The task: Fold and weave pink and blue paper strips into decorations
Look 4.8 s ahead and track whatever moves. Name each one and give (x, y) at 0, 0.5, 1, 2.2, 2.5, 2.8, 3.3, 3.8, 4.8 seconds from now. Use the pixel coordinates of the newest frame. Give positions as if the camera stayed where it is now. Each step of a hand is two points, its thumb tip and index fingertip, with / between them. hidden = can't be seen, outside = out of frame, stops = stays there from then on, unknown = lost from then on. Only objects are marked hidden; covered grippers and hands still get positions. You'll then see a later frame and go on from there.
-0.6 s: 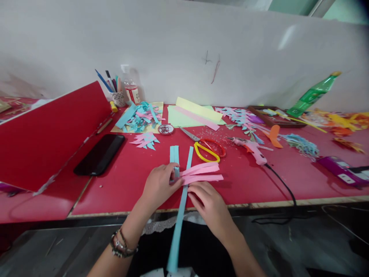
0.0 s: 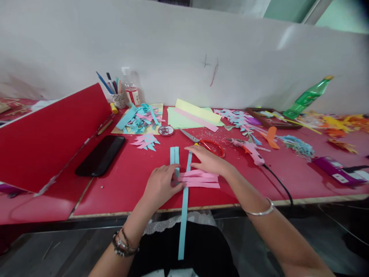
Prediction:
bunch of pink paper strips: (197, 179) (197, 178) (197, 178) (197, 179) (194, 179) (192, 179) (192, 179) (191, 178) (191, 175)
left hand: (183, 184)/(180, 169) (186, 184)/(181, 169) (185, 184)/(181, 168) (178, 178)/(182, 168) (179, 181)/(182, 169) (179, 180)/(181, 171) (179, 181)/(181, 170) (178, 181)/(181, 168) (178, 171)/(177, 177)
right hand: (191, 163)/(183, 150) (188, 156)/(182, 152) (183, 156)/(177, 153) (201, 194)/(191, 177) (191, 187)/(184, 175) (188, 187)/(181, 171) (188, 186)/(181, 171) (187, 184)/(180, 171) (185, 168)/(181, 164)

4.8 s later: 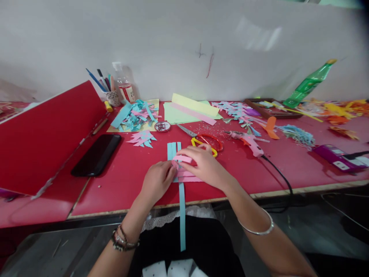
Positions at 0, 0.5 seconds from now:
right hand: (181, 164)/(177, 159) (185, 172)/(180, 169)

